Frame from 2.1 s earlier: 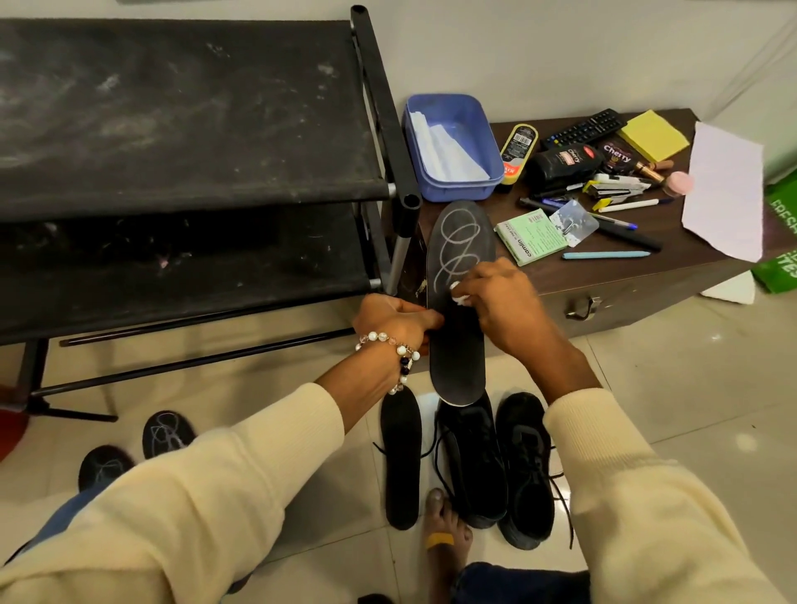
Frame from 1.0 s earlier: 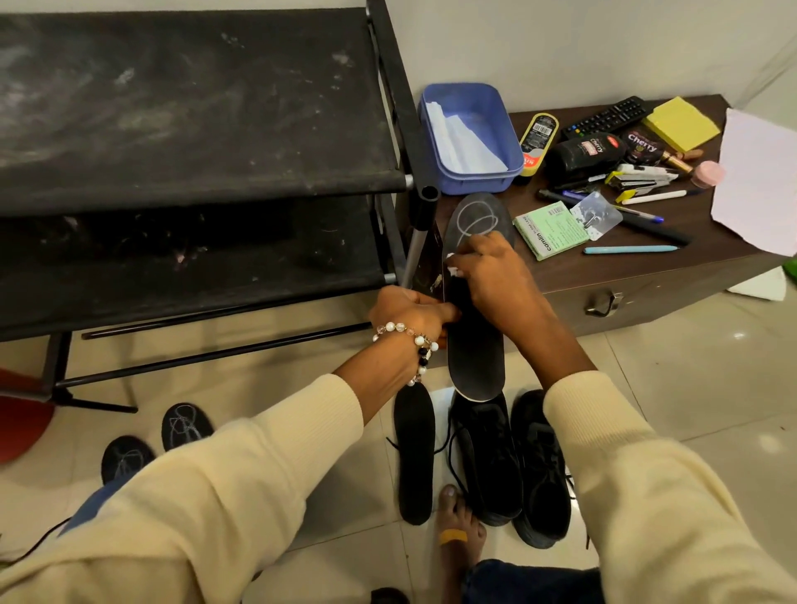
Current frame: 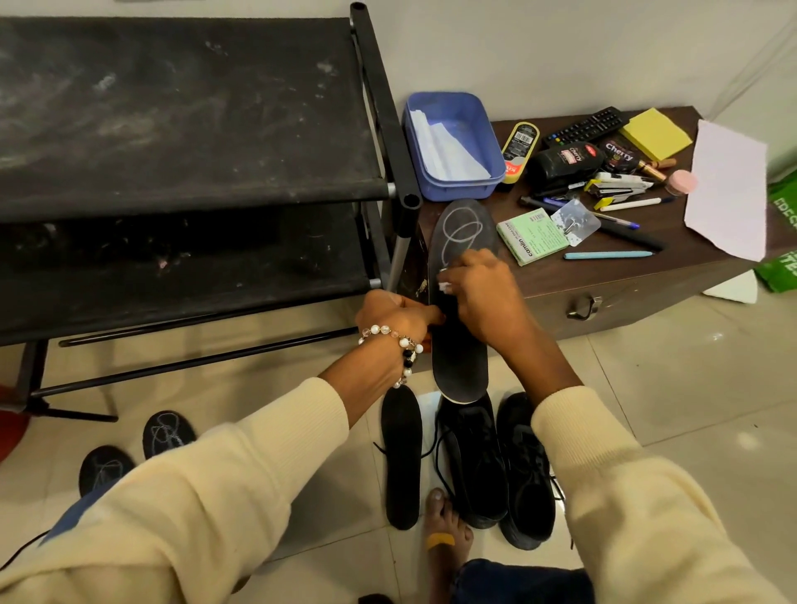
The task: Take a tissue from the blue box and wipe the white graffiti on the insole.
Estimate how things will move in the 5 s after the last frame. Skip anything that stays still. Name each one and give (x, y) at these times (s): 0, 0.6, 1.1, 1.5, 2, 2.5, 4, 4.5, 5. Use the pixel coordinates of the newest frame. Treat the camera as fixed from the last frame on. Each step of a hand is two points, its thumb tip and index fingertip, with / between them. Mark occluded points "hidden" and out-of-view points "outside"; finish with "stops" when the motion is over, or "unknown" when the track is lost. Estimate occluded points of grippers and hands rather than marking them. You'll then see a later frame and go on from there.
crumpled white tissue: (445, 285) (460, 282) (482, 270) (465, 277) (476, 262) (484, 254) (439, 260) (461, 261) (483, 252)
left hand: (443, 314)/(433, 317) (446, 314)/(433, 318) (455, 312)/(452, 288) (465, 319)/(473, 289) (463, 330)/(472, 287) (474, 336)/(469, 289) stops
right hand: (457, 285)/(438, 270) (475, 283)/(455, 264) (493, 280)/(480, 257) (480, 278)/(462, 263) (487, 267)/(476, 250) (487, 249)/(492, 244) (444, 266)/(434, 254) (467, 265)/(458, 252) (493, 253)/(484, 242)

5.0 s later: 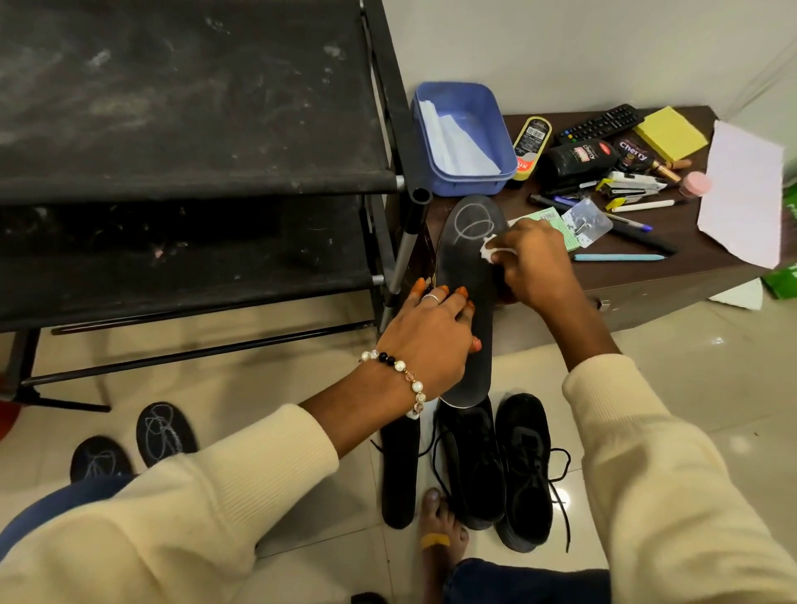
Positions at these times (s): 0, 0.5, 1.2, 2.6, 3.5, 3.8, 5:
crumpled white tissue: (491, 250) (491, 244) (485, 226) (451, 222) (456, 222) (455, 229) (473, 250)
left hand: (474, 337)/(477, 293) (472, 330)/(475, 294) (467, 317)/(470, 297) (464, 320)/(473, 293) (456, 317)/(467, 289) (439, 319)/(463, 267) (439, 319)/(463, 268)
right hand: (501, 252)/(492, 240) (503, 243)/(495, 231) (502, 227)/(498, 216) (457, 220)/(448, 208) (472, 227)/(458, 210) (473, 230)/(456, 215) (486, 253)/(472, 237)

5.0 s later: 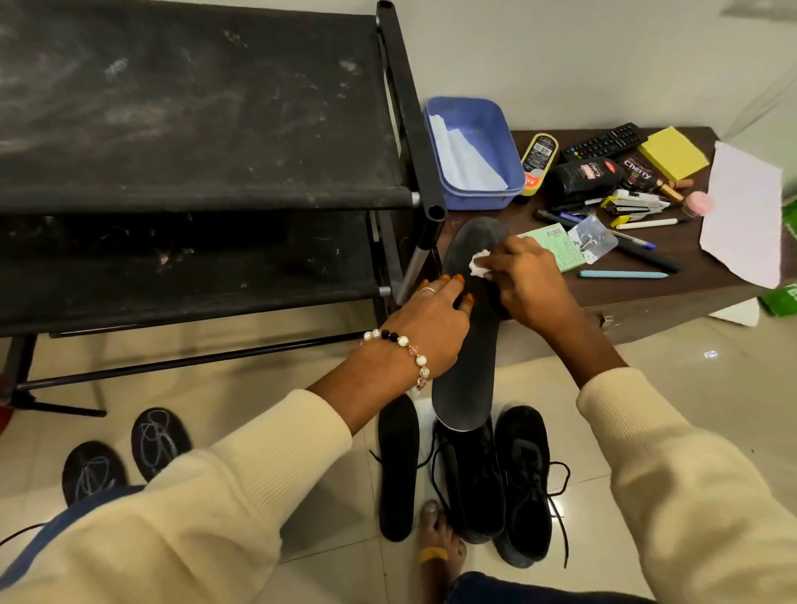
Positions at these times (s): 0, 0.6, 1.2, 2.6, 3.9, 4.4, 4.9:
crumpled white tissue: (479, 264) (481, 230) (481, 225) (535, 332) (378, 478) (368, 472) (342, 440)
black insole: (472, 323) (473, 323) (475, 322) (471, 315) (357, 471) (351, 458) (351, 461)
left hand: (445, 333)/(470, 282) (441, 335)/(471, 283) (440, 336)/(472, 280) (452, 328)/(467, 280) (327, 488)/(319, 453) (271, 471)/(256, 452) (256, 419)/(255, 426)
right hand: (493, 268)/(479, 251) (500, 231)/(490, 218) (497, 227)/(491, 209) (536, 324)/(543, 324) (367, 485)/(374, 480) (366, 475)/(367, 472) (334, 438)/(328, 432)

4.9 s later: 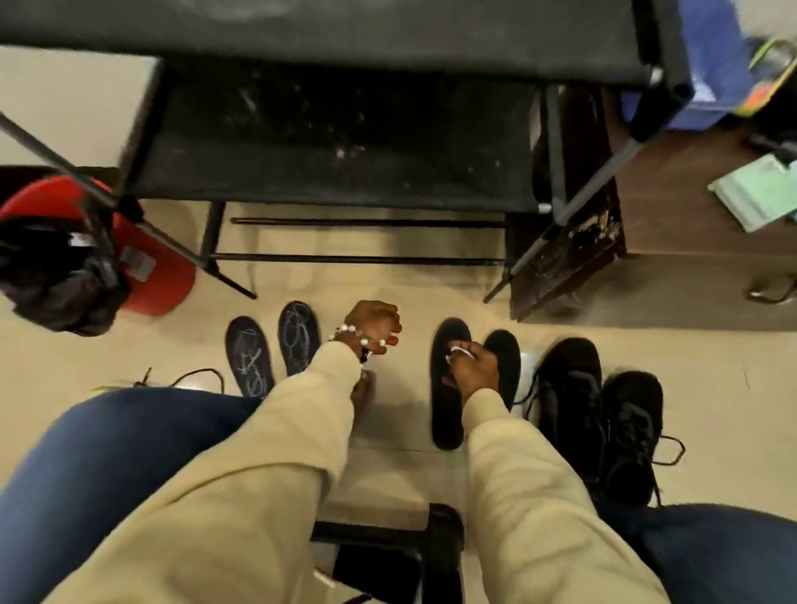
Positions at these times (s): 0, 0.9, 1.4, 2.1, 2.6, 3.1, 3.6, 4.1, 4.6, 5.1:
crumpled white tissue: (458, 352) (318, 353) (338, 322) (623, 365) outside (696, 305) (734, 272) (712, 277) (711, 221) (678, 301)
black insole with white scribbles: (300, 347) (300, 357) (311, 341) (532, 370) (684, 272) (650, 246) (648, 241) (651, 241) (642, 242) (654, 242)
left hand: (392, 314)/(394, 317) (284, 361)/(285, 358) unknown
right hand: (451, 349)/(446, 343) (312, 355)/(311, 353) (334, 338)/(329, 341) (587, 374)/(592, 371) (758, 275)/(777, 267) (666, 269)/(682, 268) (706, 274)/(712, 265) (693, 281)/(712, 264) (709, 220)/(710, 198) (670, 311)/(667, 293)

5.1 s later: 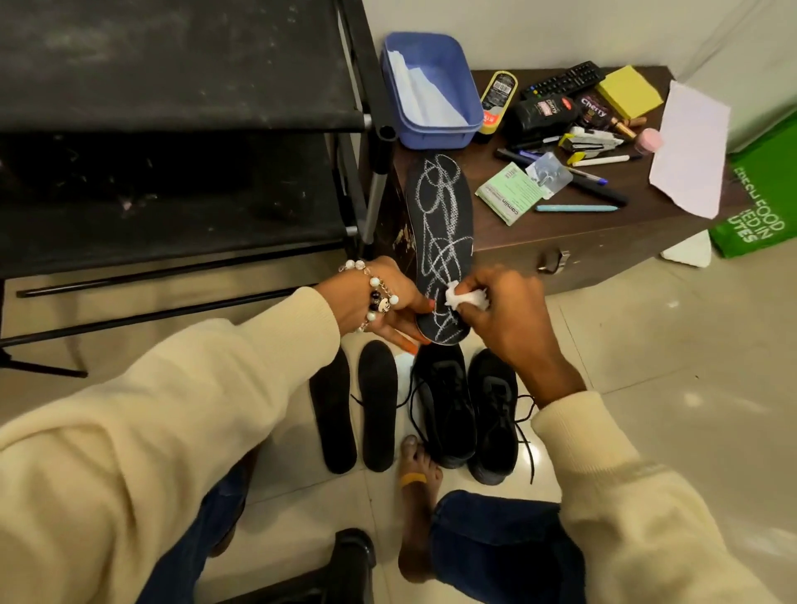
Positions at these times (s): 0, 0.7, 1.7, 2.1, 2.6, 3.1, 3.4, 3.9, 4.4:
crumpled white tissue: (464, 296) (435, 325) (439, 324) (426, 324) (441, 304) (452, 285) (442, 283) (444, 276) (419, 286)
left hand: (428, 311)/(424, 313) (428, 308)/(425, 316) (427, 303)/(419, 314) (423, 303)/(416, 314) (421, 303)/(414, 313) (420, 302)/(413, 313) (417, 301)/(409, 311) (417, 299)/(412, 308) (406, 304)/(411, 300)
right hand: (461, 306)/(456, 290) (443, 330)/(428, 314) (442, 326)/(433, 310) (426, 327)/(420, 314) (447, 303)/(439, 291) (466, 288)/(454, 275) (459, 284)/(445, 271) (454, 283)/(442, 269) (428, 294)/(412, 283)

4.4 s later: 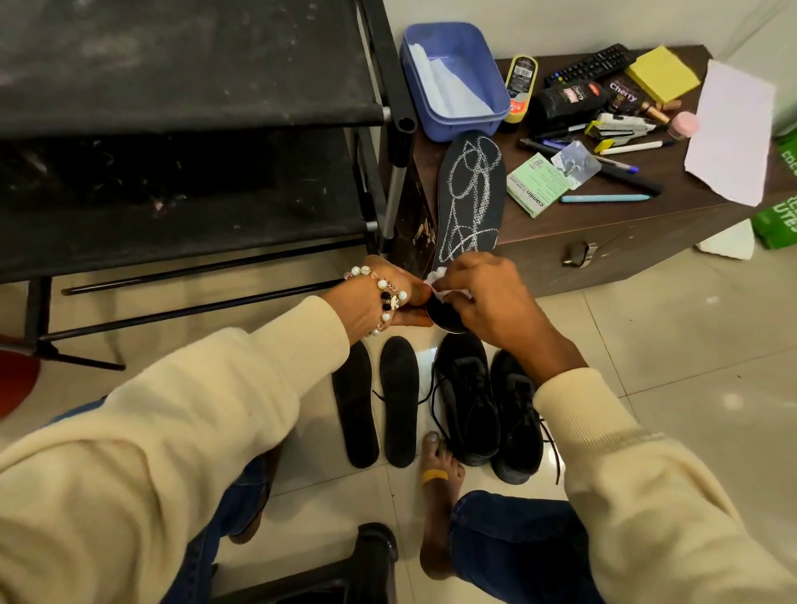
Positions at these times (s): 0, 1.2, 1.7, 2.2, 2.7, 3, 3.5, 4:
crumpled white tissue: (440, 280) (483, 247) (486, 245) (459, 247) (439, 247) (480, 235) (447, 240) (448, 241)
left hand: (427, 298)/(431, 294) (444, 280)/(439, 282) stops
right hand: (449, 288)/(433, 277) (496, 256)/(485, 244) (501, 257)/(489, 244) (474, 260)/(460, 243) (458, 262)/(439, 247) (493, 253)/(484, 234) (463, 256)/(451, 241) (468, 256)/(451, 238)

